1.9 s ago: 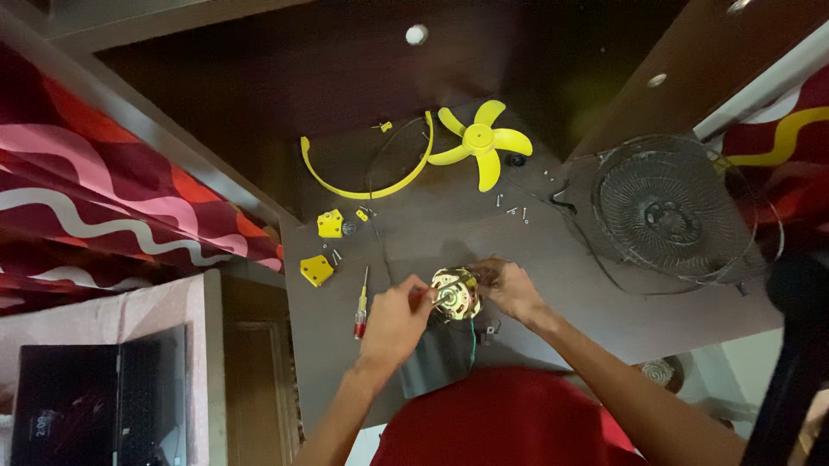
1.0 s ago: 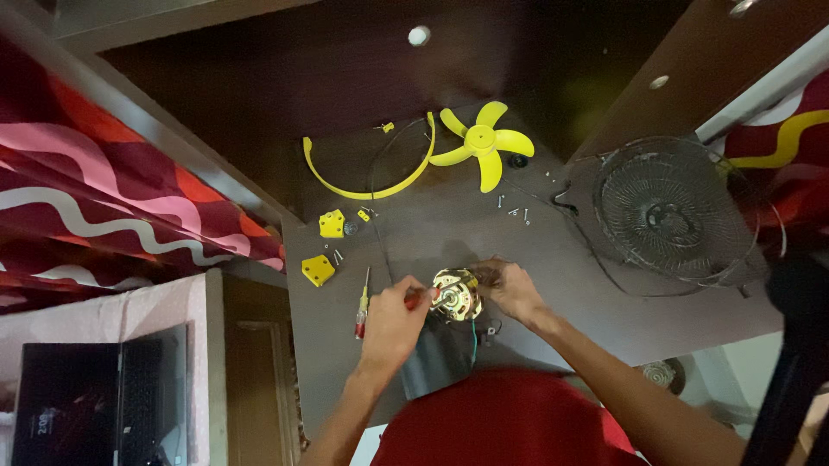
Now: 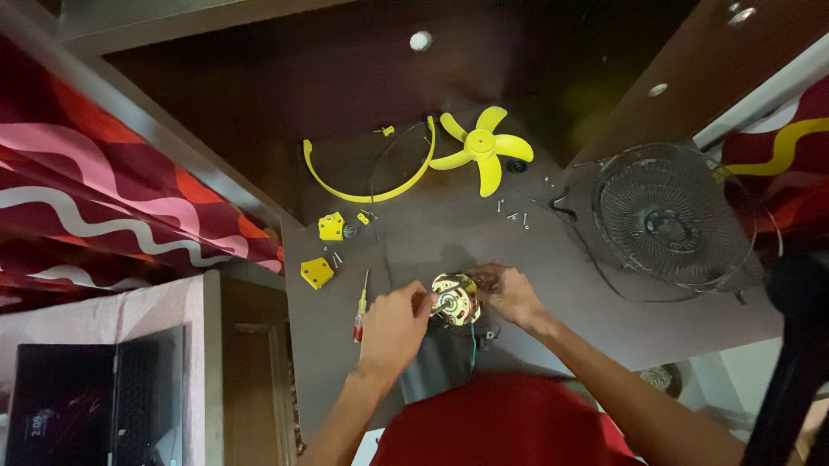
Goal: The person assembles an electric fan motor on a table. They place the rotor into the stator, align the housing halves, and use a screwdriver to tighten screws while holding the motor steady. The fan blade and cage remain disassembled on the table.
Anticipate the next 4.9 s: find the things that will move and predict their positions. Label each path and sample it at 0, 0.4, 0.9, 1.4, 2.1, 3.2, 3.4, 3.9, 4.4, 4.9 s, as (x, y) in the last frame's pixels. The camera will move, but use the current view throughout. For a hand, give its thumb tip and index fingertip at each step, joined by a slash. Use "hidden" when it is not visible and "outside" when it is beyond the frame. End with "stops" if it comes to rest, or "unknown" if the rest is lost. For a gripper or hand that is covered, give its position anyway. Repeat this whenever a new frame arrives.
left hand: (433, 296)/(424, 303) (433, 310)/(422, 294) (433, 312)/(430, 302) (435, 308)/(420, 296) (430, 317)/(422, 304) (425, 306)/(416, 312) (426, 306)/(415, 312) (424, 316)/(419, 303) (423, 306)/(417, 308) (427, 317)/(418, 302)

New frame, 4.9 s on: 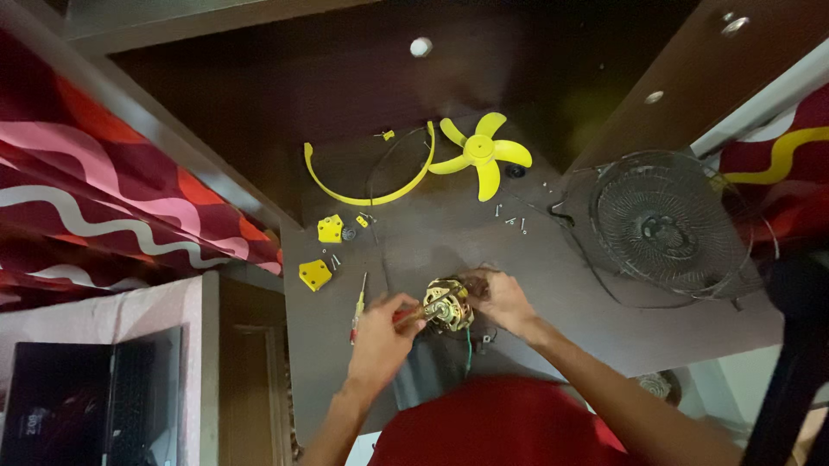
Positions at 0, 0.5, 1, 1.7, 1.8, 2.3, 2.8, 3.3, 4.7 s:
left hand: (425, 320)/(416, 305) (418, 309)/(408, 316) (422, 316)/(411, 306) (419, 319)/(412, 306) (425, 319)/(414, 305) (420, 315)/(412, 307) (418, 305)/(409, 311) (421, 319)/(415, 305) (416, 312)/(404, 320)

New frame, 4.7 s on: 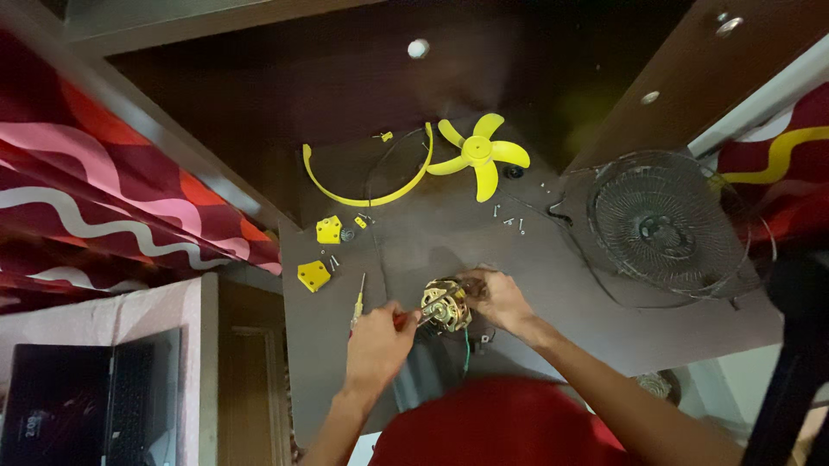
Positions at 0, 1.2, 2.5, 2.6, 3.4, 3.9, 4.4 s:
left hand: (417, 313)/(404, 320) (423, 323)/(409, 322) (427, 323)/(408, 313) (421, 318)/(408, 314) (428, 323)/(417, 320) (424, 331)/(419, 318) (422, 316)/(419, 310)

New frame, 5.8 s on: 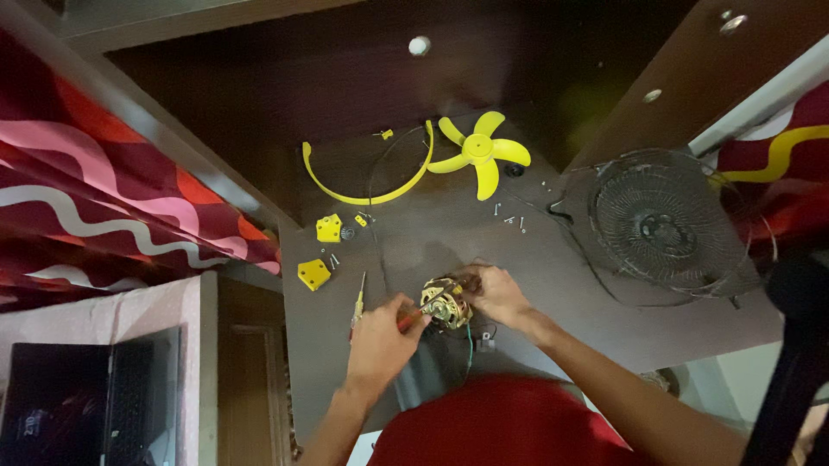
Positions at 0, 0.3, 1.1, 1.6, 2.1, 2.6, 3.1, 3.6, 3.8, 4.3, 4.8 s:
left hand: (422, 318)/(408, 312) (415, 317)/(409, 316) (416, 315)/(412, 300) (421, 316)/(407, 303) (418, 321)/(413, 307) (419, 316)/(409, 304) (419, 322)/(416, 311) (418, 313)/(406, 320) stops

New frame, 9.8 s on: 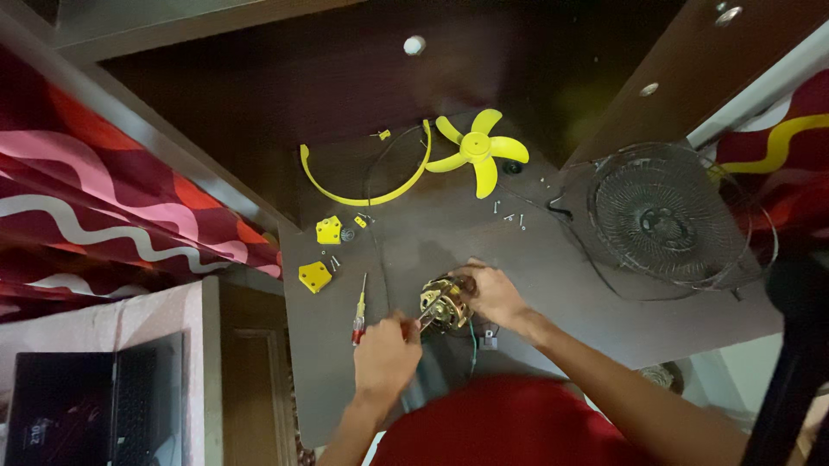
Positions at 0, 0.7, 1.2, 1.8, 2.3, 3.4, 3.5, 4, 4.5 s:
left hand: (415, 324)/(407, 330) (419, 324)/(409, 330) (426, 335)/(412, 326) (425, 335)/(423, 317) (423, 335)/(412, 314) (418, 331)/(410, 325) (411, 333)/(409, 323) (427, 333)/(413, 333) (428, 334)/(424, 322)

